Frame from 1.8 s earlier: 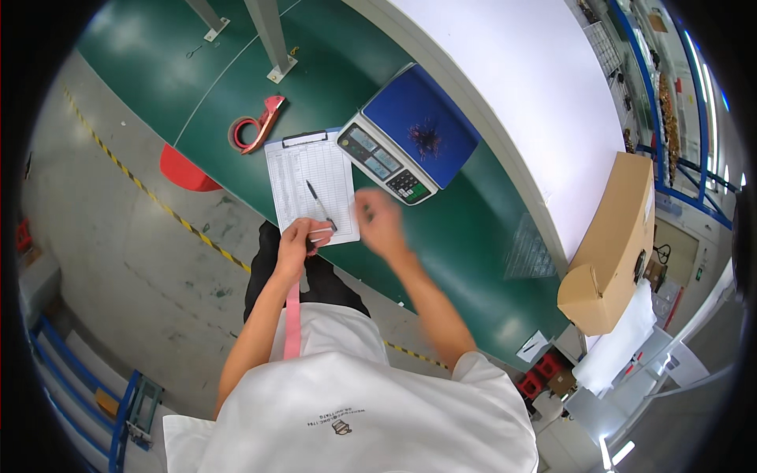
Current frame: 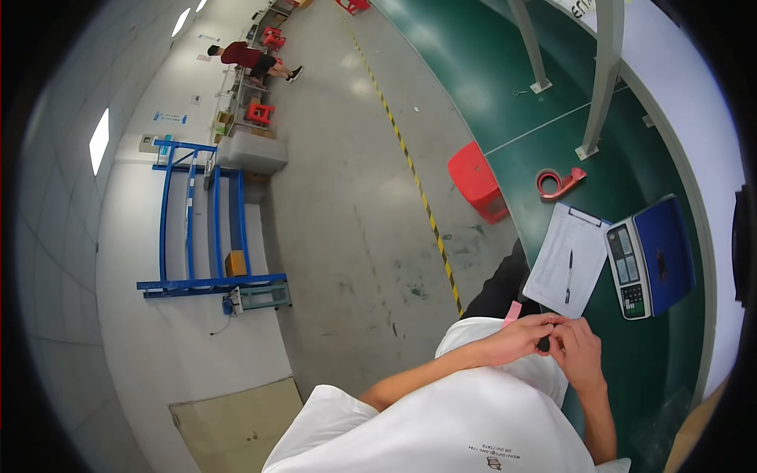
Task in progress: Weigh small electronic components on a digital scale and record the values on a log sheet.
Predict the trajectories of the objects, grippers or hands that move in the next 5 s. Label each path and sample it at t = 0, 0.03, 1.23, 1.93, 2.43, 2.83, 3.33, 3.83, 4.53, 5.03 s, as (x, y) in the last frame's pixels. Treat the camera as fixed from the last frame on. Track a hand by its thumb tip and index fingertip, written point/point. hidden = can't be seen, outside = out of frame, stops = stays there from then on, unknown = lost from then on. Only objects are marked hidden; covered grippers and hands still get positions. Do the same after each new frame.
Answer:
tied bundle of short black wires: (544, 343) (543, 344) (528, 331) (524, 332) (517, 344) (502, 328) (507, 332) (502, 320) stops
left hand: (555, 323)/(570, 321) (554, 326)/(570, 323) (540, 330)/(546, 298) (534, 324)/(532, 303) (531, 341)/(540, 325) (522, 325)/(523, 312) (527, 325)/(527, 313) (520, 311)/(520, 300) (510, 308)/(511, 298) (513, 309)/(514, 300)
right hand: (558, 332)/(563, 332) (557, 336)/(562, 334) (544, 335)/(557, 340) (542, 333)/(559, 342) (540, 340)/(554, 346) (606, 295)/(613, 286) (656, 265)/(667, 264) (660, 264)/(664, 266) (671, 265)/(675, 266) (669, 271)/(673, 269)

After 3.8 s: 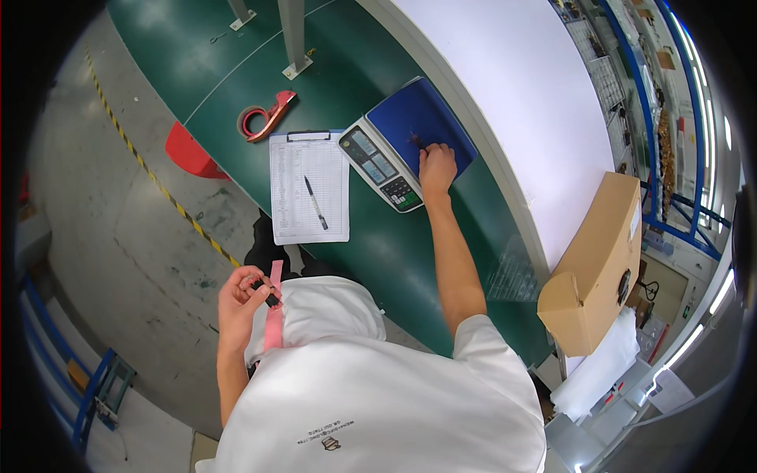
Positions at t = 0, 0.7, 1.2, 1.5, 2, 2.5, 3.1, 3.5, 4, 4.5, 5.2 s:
tied bundle of short black wires: (266, 294) (259, 295) (262, 294) (262, 294) (260, 290) (259, 287) (251, 296) (246, 298) (249, 303) (204, 305) (255, 252)
bunch of loose black and red wires: (420, 143) (439, 143) (434, 149) (433, 150) (431, 145) (457, 145) (441, 141) (428, 148) (425, 143) (323, 232) (378, 221)
left hand: (267, 288)/(261, 276) (258, 288)/(254, 277) (262, 287)/(259, 276) (261, 286)/(258, 277) (259, 283)/(258, 273) (257, 278)/(255, 272) (248, 288)/(248, 281) (241, 289)/(242, 283) (247, 296)/(246, 290) (200, 300)/(200, 294) (257, 246)/(265, 244)
right hand: (424, 151)/(429, 151) (439, 147)/(446, 146) (439, 154)/(444, 149) (437, 154)/(444, 146) (436, 147)/(438, 147) (454, 145)/(460, 142) (440, 145)/(446, 144) (431, 147)/(433, 138) (430, 147)/(430, 139) (331, 231)/(330, 234) (332, 209)/(340, 204)

